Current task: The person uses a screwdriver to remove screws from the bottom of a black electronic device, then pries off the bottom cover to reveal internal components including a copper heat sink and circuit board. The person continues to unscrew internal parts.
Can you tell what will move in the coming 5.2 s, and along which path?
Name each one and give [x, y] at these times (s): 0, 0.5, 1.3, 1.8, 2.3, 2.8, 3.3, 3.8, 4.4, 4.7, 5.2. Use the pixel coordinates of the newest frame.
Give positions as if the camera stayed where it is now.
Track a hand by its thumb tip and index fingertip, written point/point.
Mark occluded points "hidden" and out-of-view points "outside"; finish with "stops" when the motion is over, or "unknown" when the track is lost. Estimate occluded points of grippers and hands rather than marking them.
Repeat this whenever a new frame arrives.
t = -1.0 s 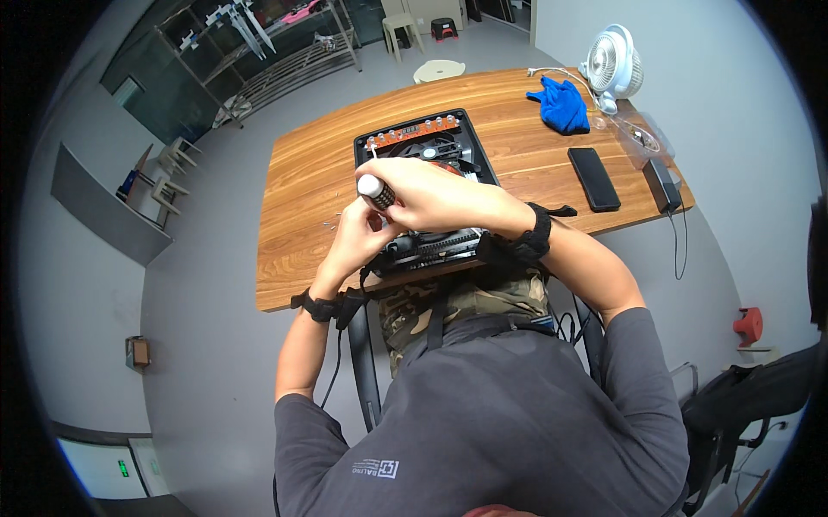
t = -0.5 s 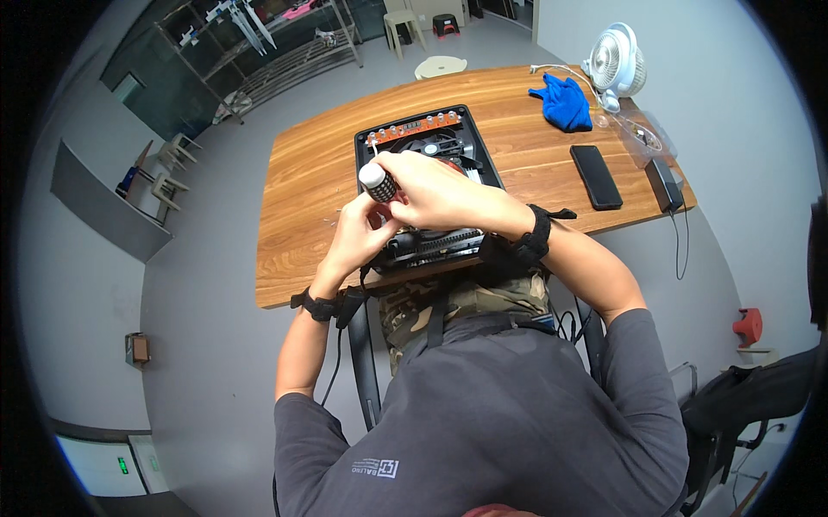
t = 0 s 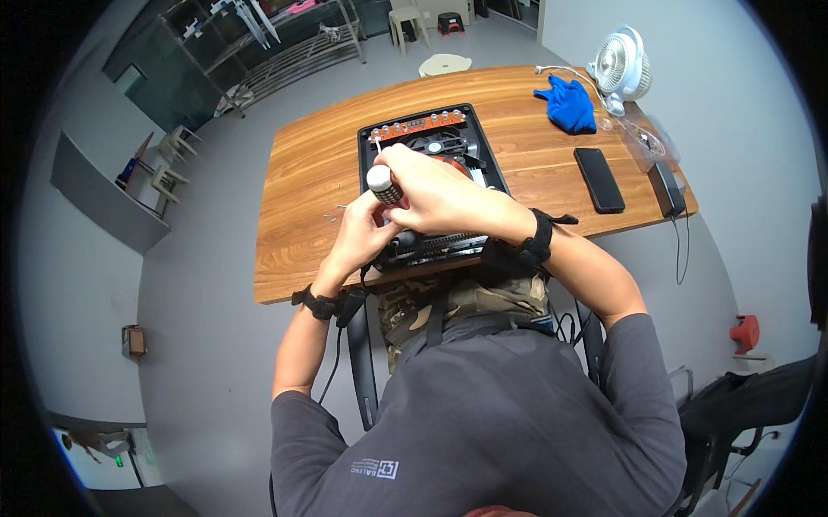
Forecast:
red and white electric screwdriver: [389, 191] [395, 188] [396, 178] [408, 150] [432, 137] [476, 114] [497, 149] [476, 165] [483, 152] [477, 133] [483, 139]
round copper coil: [450, 171] [450, 171] [450, 171] [450, 171] [450, 171] [450, 171] [423, 189] [426, 189] [428, 166] [424, 145] [432, 152]
left hand: [409, 220]/[399, 202] [411, 209]/[402, 195] [413, 234]/[410, 224] [354, 191]/[356, 185] [336, 200]/[334, 198] [346, 180]/[341, 177] [402, 189]/[391, 187] [405, 197]/[391, 195] [399, 164]/[392, 172] [397, 146]/[388, 156] [401, 147]/[390, 155]
right hand: [391, 205]/[385, 173] [399, 201]/[397, 172] [397, 196]/[399, 168] [401, 167]/[413, 140] [424, 149]/[435, 123] [461, 115]/[477, 103] [483, 150]/[496, 150] [464, 170]/[484, 168] [468, 148]/[479, 151] [461, 130]/[472, 136] [470, 133]/[479, 140]

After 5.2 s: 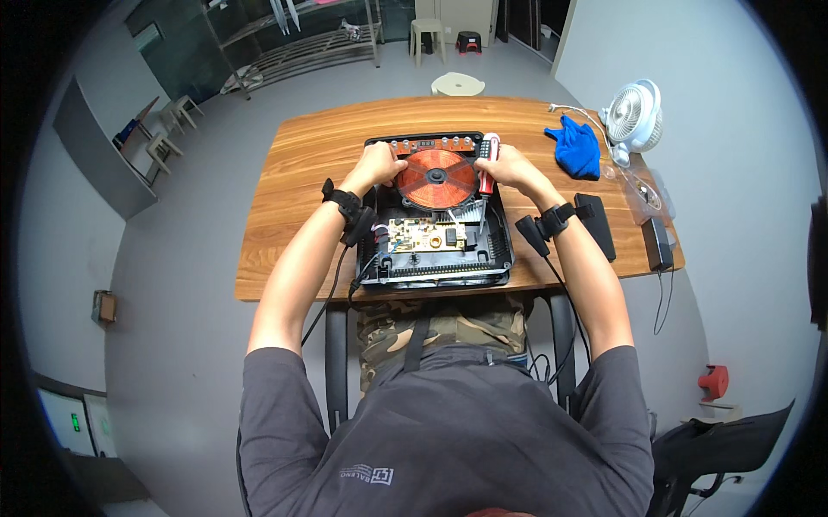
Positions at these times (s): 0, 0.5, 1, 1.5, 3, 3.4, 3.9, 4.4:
red and white electric screwdriver: [488, 171] [452, 138] [388, 174] [390, 176] [389, 175] [389, 178] [384, 192] [376, 188]
left hand: [405, 164]/[392, 171] [399, 185]/[408, 171] [391, 202]/[387, 194] [393, 205]/[390, 198] [394, 203]/[392, 196] [394, 206]/[389, 198] [401, 208]/[389, 198] [388, 193]/[384, 186]
right hand: [477, 163]/[484, 170] [433, 144]/[447, 123] [374, 187]/[381, 156] [375, 190]/[384, 160] [376, 189]/[378, 154] [376, 193]/[382, 160] [369, 173]/[380, 160] [357, 168]/[378, 163]

